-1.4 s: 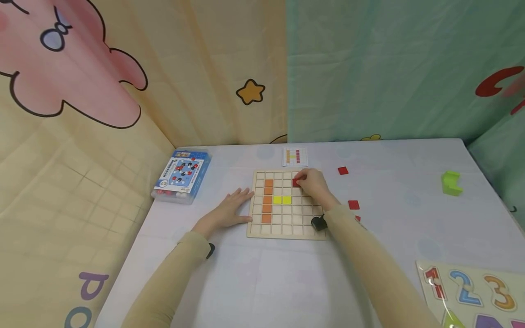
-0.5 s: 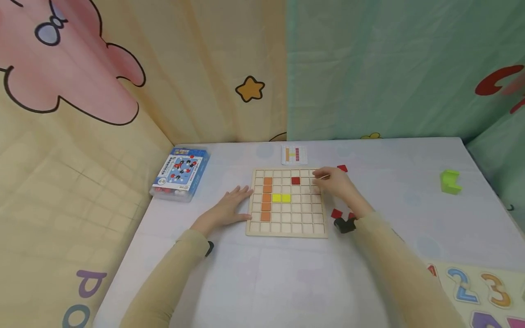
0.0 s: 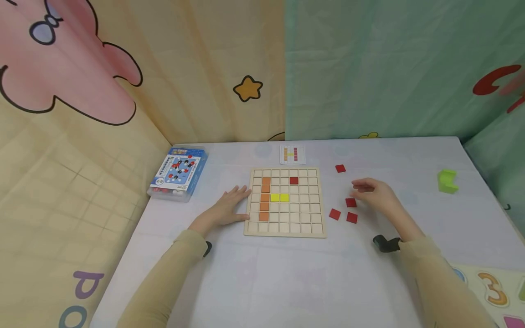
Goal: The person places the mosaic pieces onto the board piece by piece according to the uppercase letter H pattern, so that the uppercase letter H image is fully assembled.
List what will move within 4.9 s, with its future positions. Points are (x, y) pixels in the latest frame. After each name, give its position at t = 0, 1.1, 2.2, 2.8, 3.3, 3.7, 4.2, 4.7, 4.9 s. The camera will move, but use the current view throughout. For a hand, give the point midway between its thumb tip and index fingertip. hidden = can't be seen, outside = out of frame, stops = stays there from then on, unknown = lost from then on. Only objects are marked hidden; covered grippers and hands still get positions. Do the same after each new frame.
red square mosaic tile: (351, 202) (350, 202) (335, 187) (299, 186) (295, 188) stops
right hand: (351, 189) (348, 201) (333, 188) (297, 184) (292, 187) (291, 188) (294, 187) (329, 193) (335, 200)

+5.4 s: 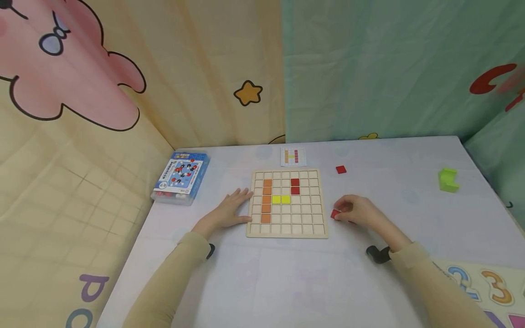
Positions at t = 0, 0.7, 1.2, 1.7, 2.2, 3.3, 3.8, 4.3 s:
red square mosaic tile: (336, 214) (336, 214) (336, 214) (320, 194) (297, 196) stops
right hand: (334, 214) (334, 216) (333, 217) (319, 197) (296, 196) (309, 195) (345, 208) (349, 218)

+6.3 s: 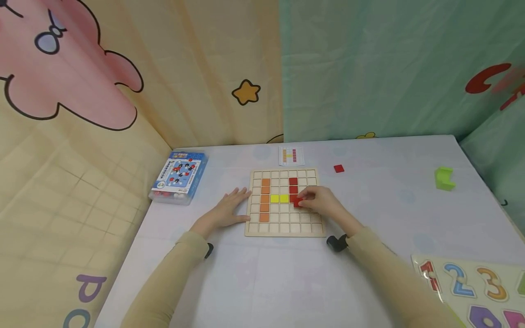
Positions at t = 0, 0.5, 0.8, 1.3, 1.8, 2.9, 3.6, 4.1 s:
red square mosaic tile: (339, 169) (339, 169) (339, 169) (339, 169) (339, 167) (340, 170) (332, 177) (305, 201)
right hand: (297, 202) (294, 206) (293, 208) (298, 200) (336, 168) (339, 171) (332, 175) (305, 201)

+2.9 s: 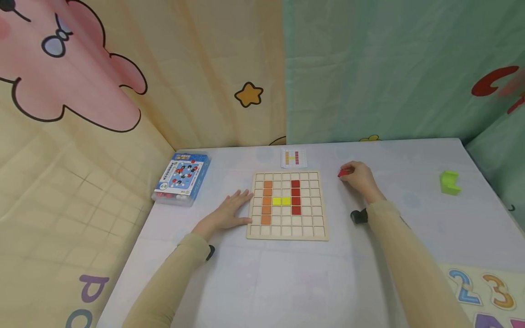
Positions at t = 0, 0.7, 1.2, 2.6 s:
red square mosaic tile: (343, 172) (335, 179) (307, 204) (296, 220)
right hand: (342, 173) (334, 178) (307, 204) (296, 220)

